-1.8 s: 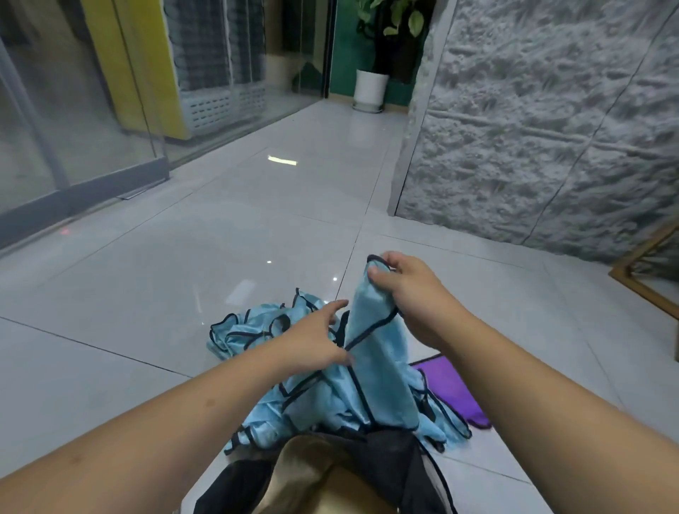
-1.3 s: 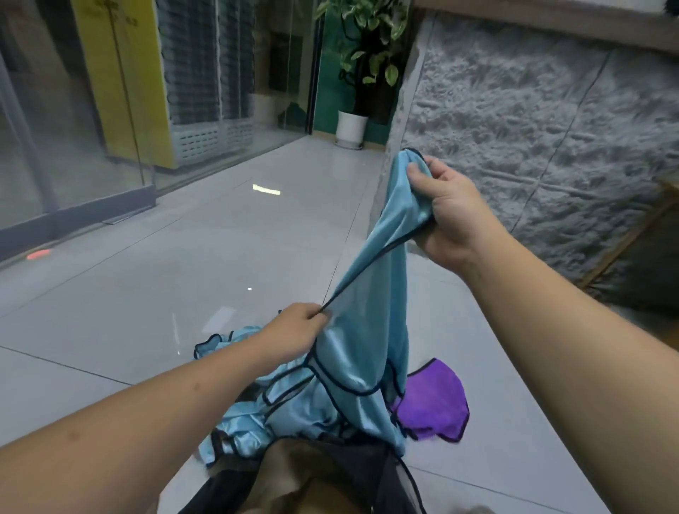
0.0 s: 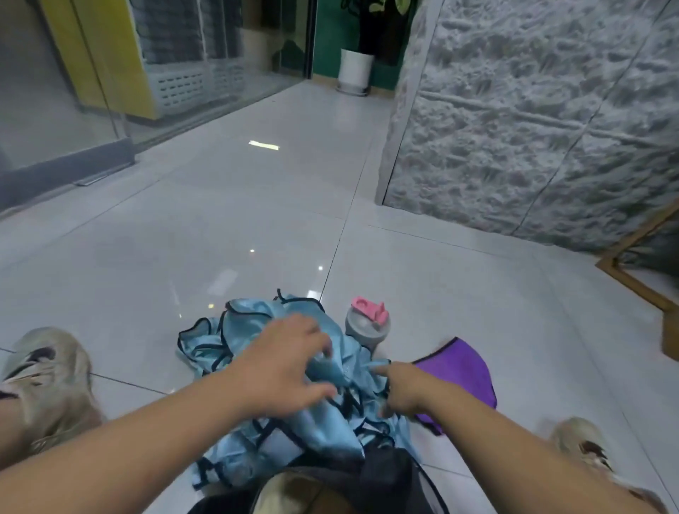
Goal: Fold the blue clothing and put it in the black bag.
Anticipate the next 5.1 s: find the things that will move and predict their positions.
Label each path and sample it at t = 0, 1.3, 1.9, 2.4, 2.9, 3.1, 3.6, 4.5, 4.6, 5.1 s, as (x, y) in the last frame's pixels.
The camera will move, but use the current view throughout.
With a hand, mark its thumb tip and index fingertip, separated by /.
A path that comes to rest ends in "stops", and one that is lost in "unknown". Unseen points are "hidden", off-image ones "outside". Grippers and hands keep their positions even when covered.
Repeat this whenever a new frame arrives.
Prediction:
light blue vest with black trim: (329, 392) (323, 317) (361, 289) (349, 277) (385, 320) (372, 286) (371, 229) (348, 298) (348, 309) (356, 326)
left hand: (338, 390)/(334, 350) (233, 168)/(233, 162) (145, 125)/(136, 151) (157, 122)/(191, 133) (429, 275)/(400, 255) (332, 268)/(353, 270) (314, 224)/(301, 194) (226, 198)/(235, 192) (239, 200)/(234, 195) (244, 135)/(243, 168)
right hand: (379, 415)/(371, 371) (469, 179)/(466, 127) (556, 100)/(613, 36) (551, 95)/(616, 10) (446, 134)/(495, 22) (475, 105)/outside (555, 77)/outside (556, 89)/(580, 37) (536, 115)/(552, 62) (498, 179)/(500, 156)

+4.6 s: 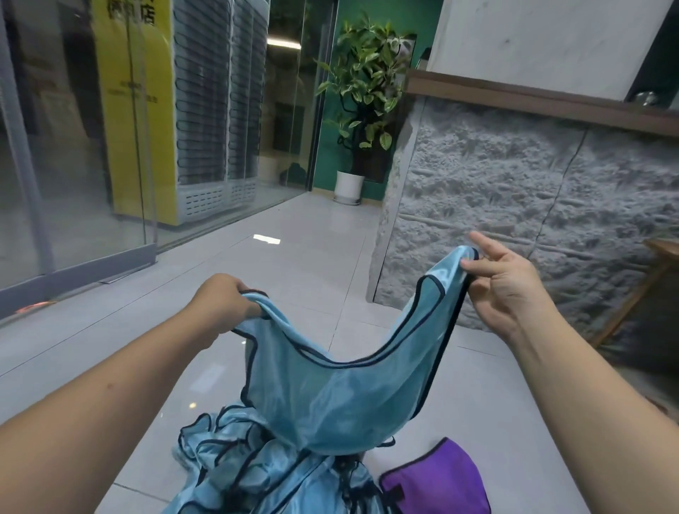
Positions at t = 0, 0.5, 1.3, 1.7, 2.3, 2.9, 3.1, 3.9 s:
light blue vest with black trim: (339, 401) (346, 415) (340, 376) (335, 374) (323, 401) (327, 395) (325, 370) (327, 353)
left hand: (261, 312)/(259, 309) (273, 273)/(268, 292) (269, 235)/(278, 229) (274, 243)/(273, 220) (336, 306)/(328, 319) (343, 318)/(352, 293) (332, 278)/(355, 248) (281, 247)/(304, 223)
right hand: (458, 266)/(465, 234) (447, 300)/(446, 284) (491, 246)/(482, 280) (468, 291)/(468, 289) (391, 298)/(388, 306) (371, 259)/(345, 283) (386, 242)/(364, 245) (373, 313)/(365, 312)

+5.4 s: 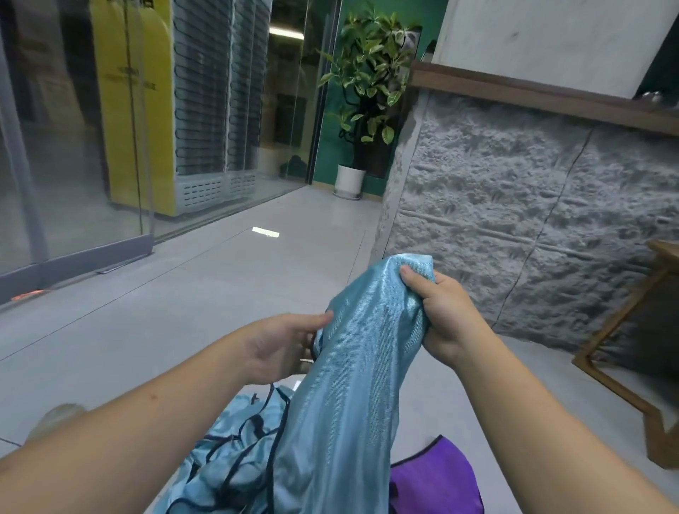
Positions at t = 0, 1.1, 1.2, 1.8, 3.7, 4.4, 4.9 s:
light blue vest with black trim: (350, 387) (337, 398) (336, 403) (323, 396) (319, 430) outside outside
left hand: (345, 320)/(345, 341) (323, 321)/(329, 303) (319, 317)/(322, 313) (312, 297)/(315, 292) (280, 310)/(307, 342) outside outside
right hand: (399, 271)/(387, 275) (381, 315)/(374, 312) (383, 311)/(379, 313) (389, 327)/(366, 328) (361, 384)/(344, 381) outside outside

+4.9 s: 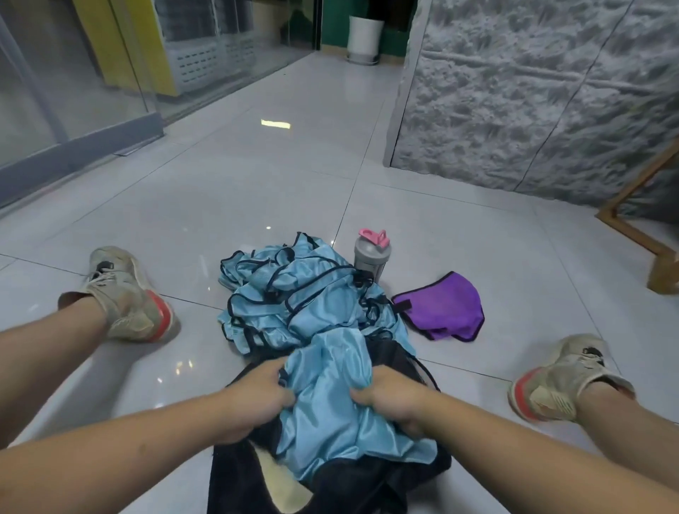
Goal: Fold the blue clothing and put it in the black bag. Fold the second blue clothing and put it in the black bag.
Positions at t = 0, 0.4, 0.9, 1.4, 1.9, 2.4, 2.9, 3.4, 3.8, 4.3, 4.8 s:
light blue vest with black trim: (334, 408) (329, 431) (327, 435) (324, 421) (354, 426) (361, 425) (347, 448) (320, 422) stops
light blue vest with black trim: (324, 300) (324, 300) (324, 300) (324, 300) (324, 300) (324, 300) (324, 300) (324, 300) (324, 300) (318, 303) (337, 286)
black bag with tan lining: (324, 472) (324, 472) (324, 472) (331, 422) (336, 431) (336, 431) (336, 431) (336, 429) (327, 395) stops
left hand: (292, 407)/(319, 379) (294, 425)/(305, 431) (294, 402)/(307, 389) (288, 375)/(300, 376) (325, 436)/(353, 401) (363, 428)/(356, 403) (328, 460)/(353, 410) (334, 403)/(331, 401) (320, 290)/(311, 269) (318, 278)/(318, 275) (321, 295)/(317, 277)
right hand: (348, 398)/(341, 396) (349, 423)/(353, 423) (345, 440)/(345, 448) (338, 391)/(353, 406) (370, 403)/(374, 408) (382, 414)/(383, 424) (360, 439)/(363, 414) (333, 409)/(329, 391) (360, 286)/(360, 283) (326, 311)/(324, 268) (365, 257)/(352, 259)

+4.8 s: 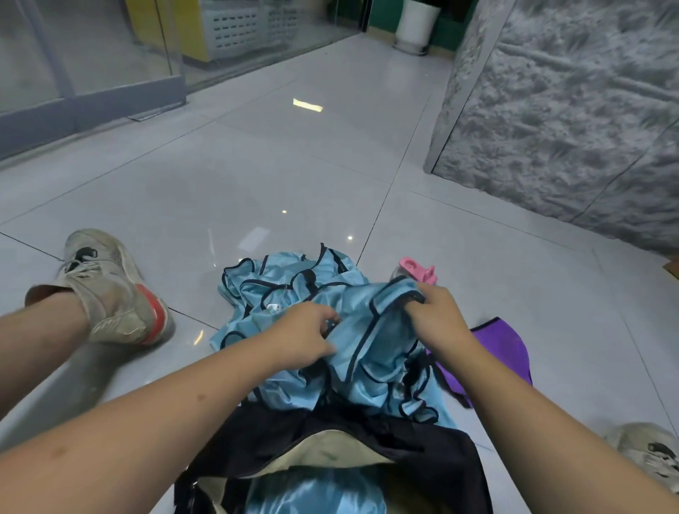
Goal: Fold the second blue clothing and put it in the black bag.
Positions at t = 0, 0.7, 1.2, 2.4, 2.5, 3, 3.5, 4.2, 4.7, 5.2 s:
light blue vest with black trim: (366, 339) (371, 339) (365, 334) (467, 285) (473, 276) (481, 265) (460, 283) (460, 291) (458, 285) (452, 293)
left hand: (343, 351)/(340, 320) (353, 298)/(349, 310) (334, 281)/(328, 288) (302, 120)/(346, 118) (311, 78)/(346, 91) (295, 96)/(304, 66) (372, 23)/(324, 109) (321, 99)/(333, 81) (294, 100)/(320, 104) (370, 98)/(398, 124)
right hand: (407, 304)/(390, 305) (426, 282)/(421, 285) (469, 270)/(454, 270) outside/(663, 41) outside outside outside/(651, 115) (674, 104)/(645, 143) outside (601, 118)/(575, 143)

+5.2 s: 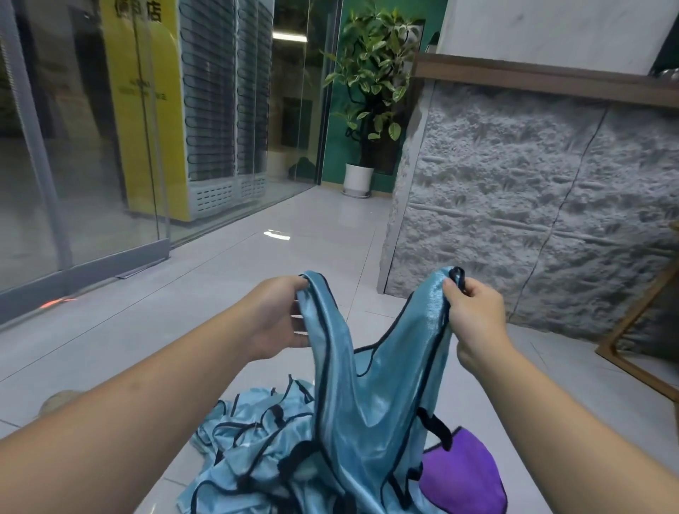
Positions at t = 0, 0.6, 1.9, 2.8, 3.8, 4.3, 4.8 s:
light blue vest with black trim: (373, 413) (361, 431) (378, 362) (343, 377) (334, 389) (356, 403) (351, 400)
left hand: (304, 288)/(323, 300) (375, 275)/(385, 301) (361, 323)/(357, 325) (328, 251)/(344, 276) (325, 310)/(344, 281) (344, 362)/(345, 319) (341, 334)/(322, 346)
right hand: (445, 281)/(439, 294) (357, 324)/(346, 309) (454, 222)/(443, 214) (401, 304)/(365, 332) (398, 347)/(401, 333) (379, 349)/(385, 347) (408, 355)/(408, 355)

